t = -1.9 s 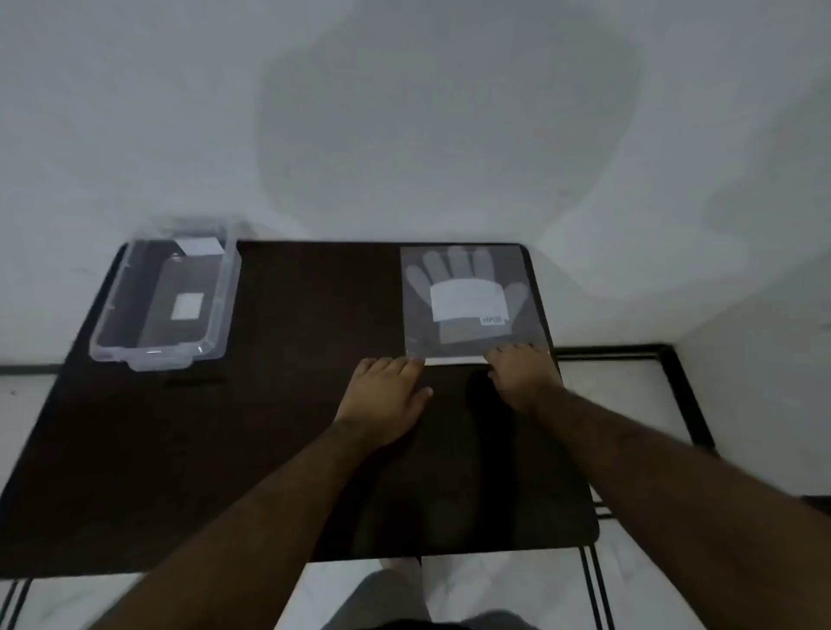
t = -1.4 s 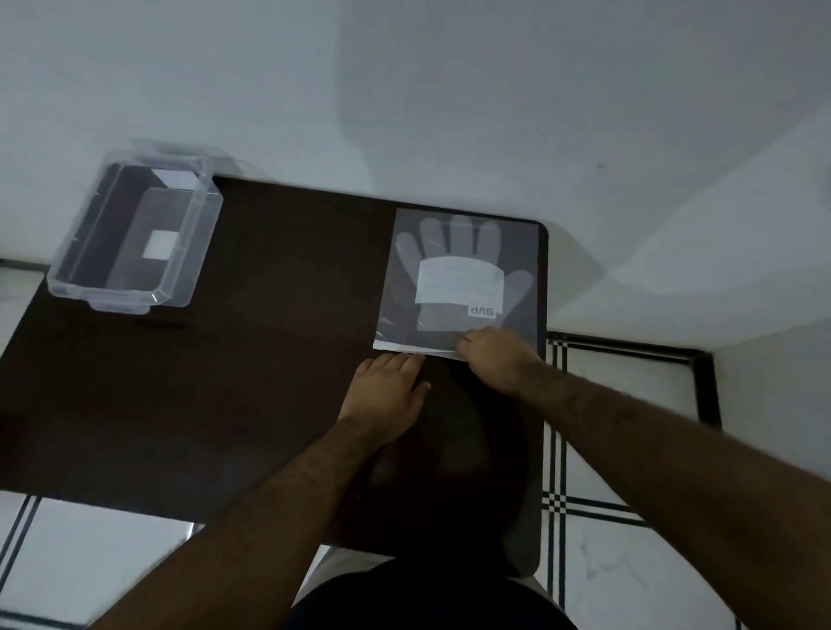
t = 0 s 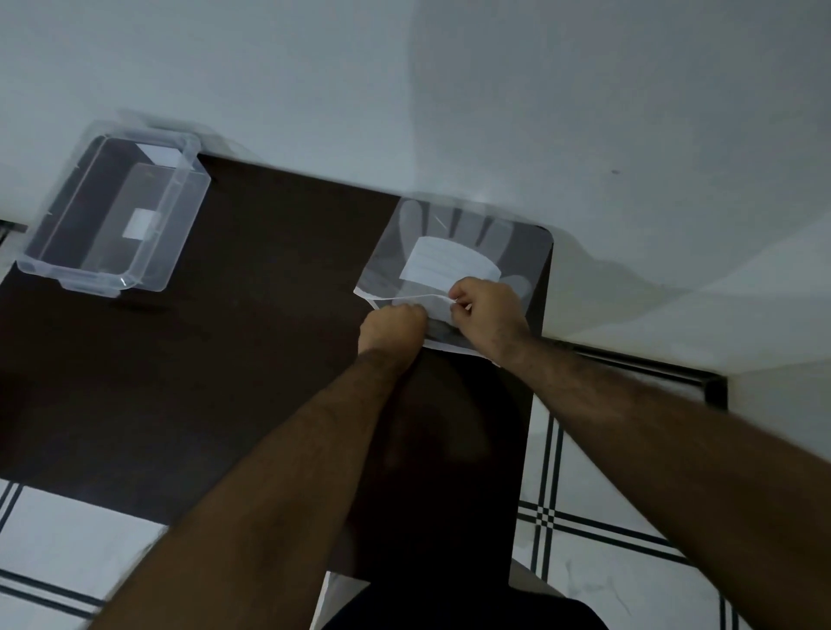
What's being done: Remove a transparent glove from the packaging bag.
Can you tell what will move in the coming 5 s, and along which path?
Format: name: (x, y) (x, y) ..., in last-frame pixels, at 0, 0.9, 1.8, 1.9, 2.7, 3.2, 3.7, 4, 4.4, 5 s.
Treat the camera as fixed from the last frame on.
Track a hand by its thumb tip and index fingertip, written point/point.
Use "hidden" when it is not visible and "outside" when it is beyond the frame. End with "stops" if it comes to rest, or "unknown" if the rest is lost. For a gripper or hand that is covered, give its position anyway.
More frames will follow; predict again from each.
transparent plastic glove: (451, 264) (455, 266) (449, 272) (441, 278) (407, 383) (388, 450) (372, 470) (375, 472) (371, 481) (371, 488)
translucent packaging bag with white label: (454, 273) (458, 272) (457, 276) (456, 276) (438, 278) stops
left hand: (412, 319)/(411, 316) (417, 313)/(419, 288) (419, 325)/(426, 311) (419, 336)/(425, 324) (373, 454)/(378, 446) (347, 531)/(350, 526) (322, 570)/(329, 550) (312, 581)/(328, 533) (288, 573)/(292, 556) (265, 546)/(273, 539)
right hand: (454, 303)/(454, 293) (453, 300)/(454, 290) (446, 297)/(448, 281) (442, 302)/(446, 281) (433, 340)/(430, 298) (403, 419)/(408, 380) (372, 519)/(378, 470) (365, 545)/(374, 502) (315, 568)/(337, 532) (304, 556)/(317, 545)

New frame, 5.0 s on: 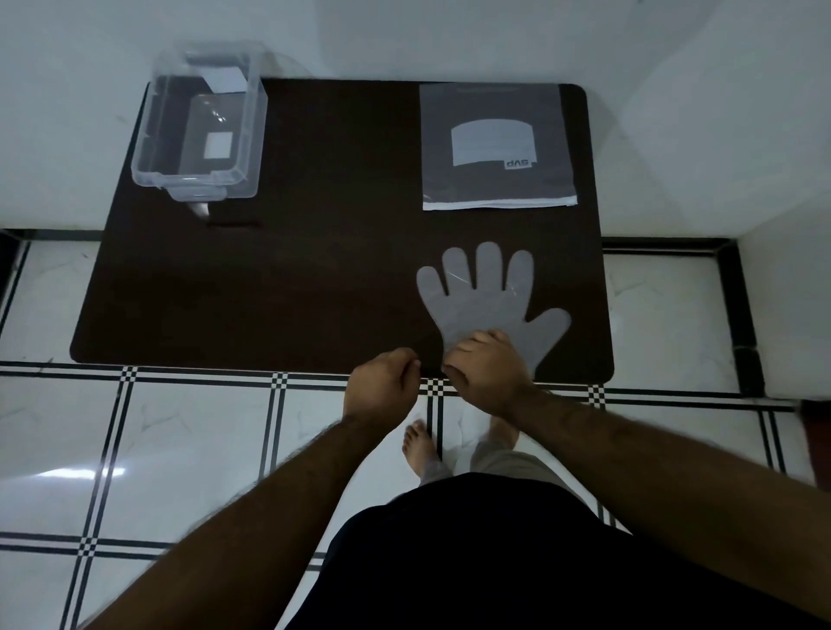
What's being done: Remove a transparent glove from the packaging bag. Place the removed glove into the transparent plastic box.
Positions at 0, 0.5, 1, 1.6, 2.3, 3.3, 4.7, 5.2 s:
transparent plastic glove: (483, 312) (483, 312) (479, 307) (480, 289) (478, 297) (477, 297) (544, 273) (595, 237)
left hand: (413, 361)/(415, 360) (421, 349)/(428, 352) (426, 341)/(431, 345) (448, 310)/(446, 307) (440, 334)/(439, 330) (453, 363)/(458, 349) (486, 356)/(492, 333) (539, 208)/(546, 89)
right hand: (446, 364)/(450, 362) (445, 372)/(454, 362) (462, 331)/(462, 334) (461, 311)/(461, 309) (458, 323)/(453, 329) (476, 320)/(472, 323) (583, 232)/(576, 227) (580, 149)/(572, 150)

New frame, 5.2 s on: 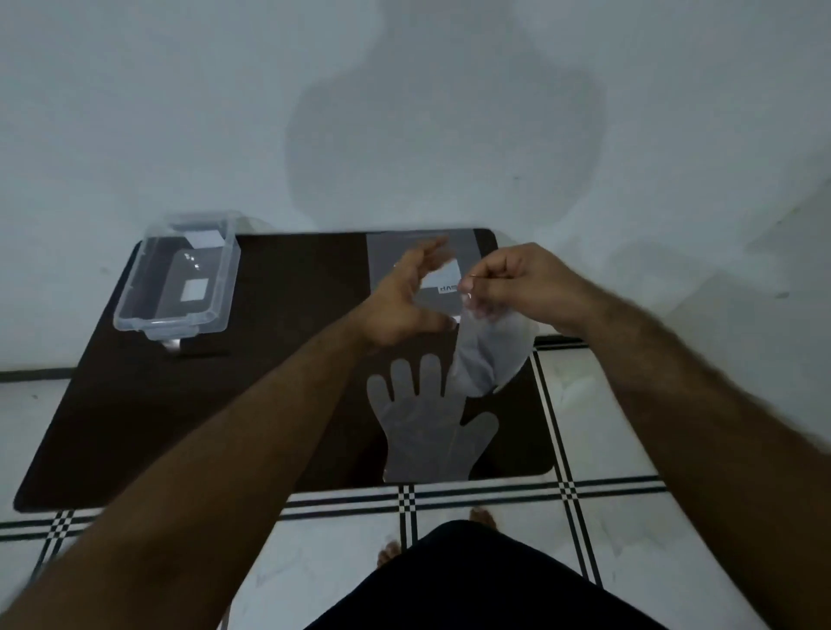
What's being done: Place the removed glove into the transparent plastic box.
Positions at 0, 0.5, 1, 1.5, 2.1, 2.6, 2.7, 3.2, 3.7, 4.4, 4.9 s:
transparent plastic glove: (491, 348) (461, 305) (387, 276) (286, 271) (167, 239) (102, 164) (121, 178) (182, 248) (194, 268) (192, 277) (193, 279)
left hand: (451, 329)/(445, 249) (425, 251)/(429, 247) (350, 222)/(348, 236) (235, 241)/(238, 251) (107, 215)/(106, 215) (53, 175)/(63, 170) (74, 212)/(89, 204) (153, 282)/(170, 272) (156, 298)/(175, 297) (155, 320)/(172, 320) (152, 314)/(171, 310)
right hand: (469, 289)/(464, 290) (444, 230)/(450, 219) (395, 229)/(395, 205) (319, 231)/(313, 217) (187, 185)/(175, 173) (117, 155)/(112, 147) (132, 194)/(128, 190) (180, 272)/(181, 273) (203, 309)/(199, 306) (200, 310)/(203, 305) (206, 312)/(210, 301)

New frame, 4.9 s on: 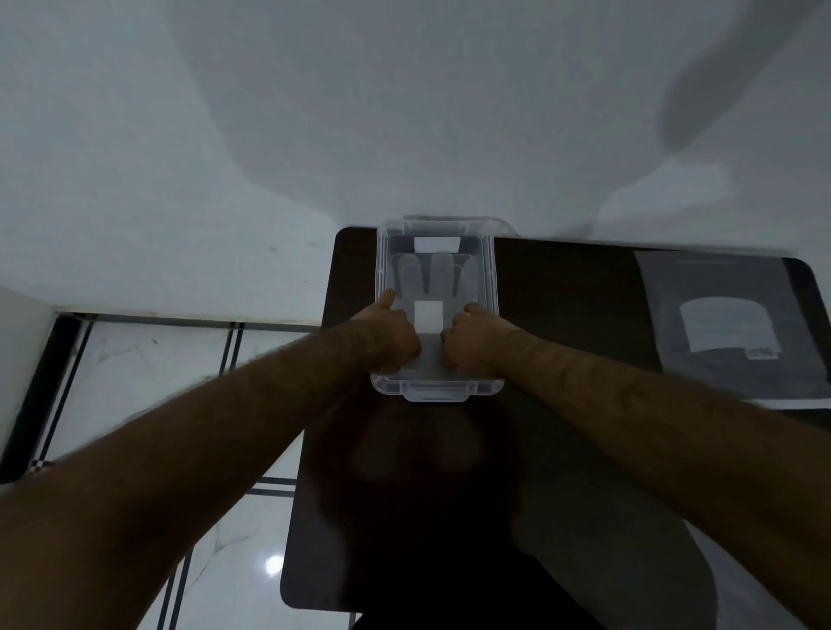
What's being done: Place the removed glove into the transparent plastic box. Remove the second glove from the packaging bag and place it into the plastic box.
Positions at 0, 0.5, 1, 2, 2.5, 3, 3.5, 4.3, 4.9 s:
transparent plastic glove: (432, 309) (440, 325) (440, 325) (440, 325) (440, 325) (440, 325) (440, 325) (440, 325) hidden
transparent plastic glove: (738, 591) (738, 591) (738, 591) (742, 557) (761, 576) (556, 424) (457, 217) (441, 235) (438, 292)
left hand: (395, 359)/(406, 348) (422, 368)/(442, 354) (642, 557)/(637, 544) outside (735, 587)/(754, 593) (510, 401)/(495, 406) (394, 162)/(390, 174) (405, 289)/(397, 286) (410, 326)/(401, 325)
right hand: (460, 363)/(453, 341) (516, 373)/(484, 363) (724, 592)/(701, 569) outside outside (626, 386)/(616, 387) (503, 166)/(499, 166) (464, 289)/(464, 294) (472, 329)/(464, 328)

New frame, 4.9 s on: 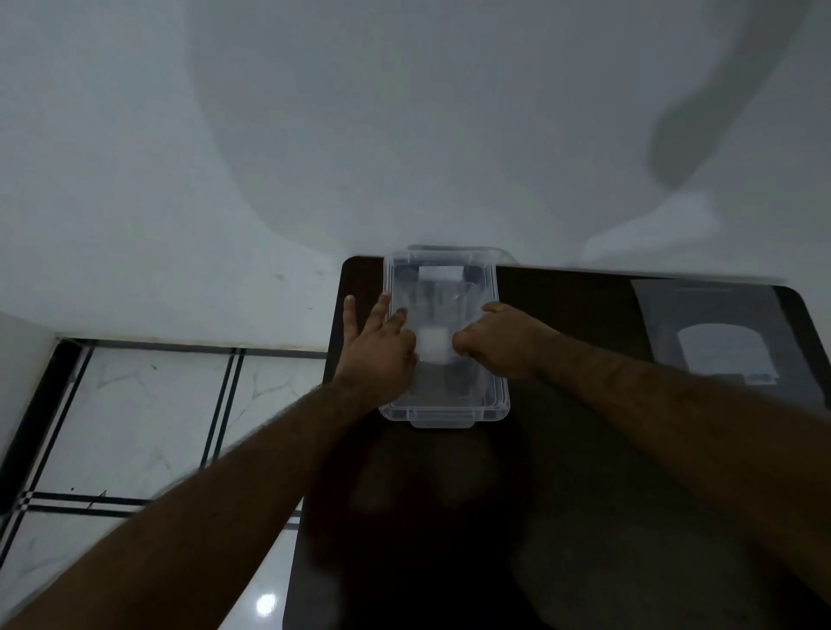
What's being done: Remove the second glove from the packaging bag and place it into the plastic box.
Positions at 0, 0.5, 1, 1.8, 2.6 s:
transparent plastic glove: (441, 318) (439, 333) stops
left hand: (415, 352)/(406, 351) (415, 381)/(405, 377) (444, 372)/(411, 351) (437, 351)/(406, 320) (427, 377)/(427, 367)
right hand: (475, 354)/(467, 354) (480, 385)/(471, 380) (478, 392)/(467, 385) (470, 392)/(456, 384) (482, 391)/(473, 386)

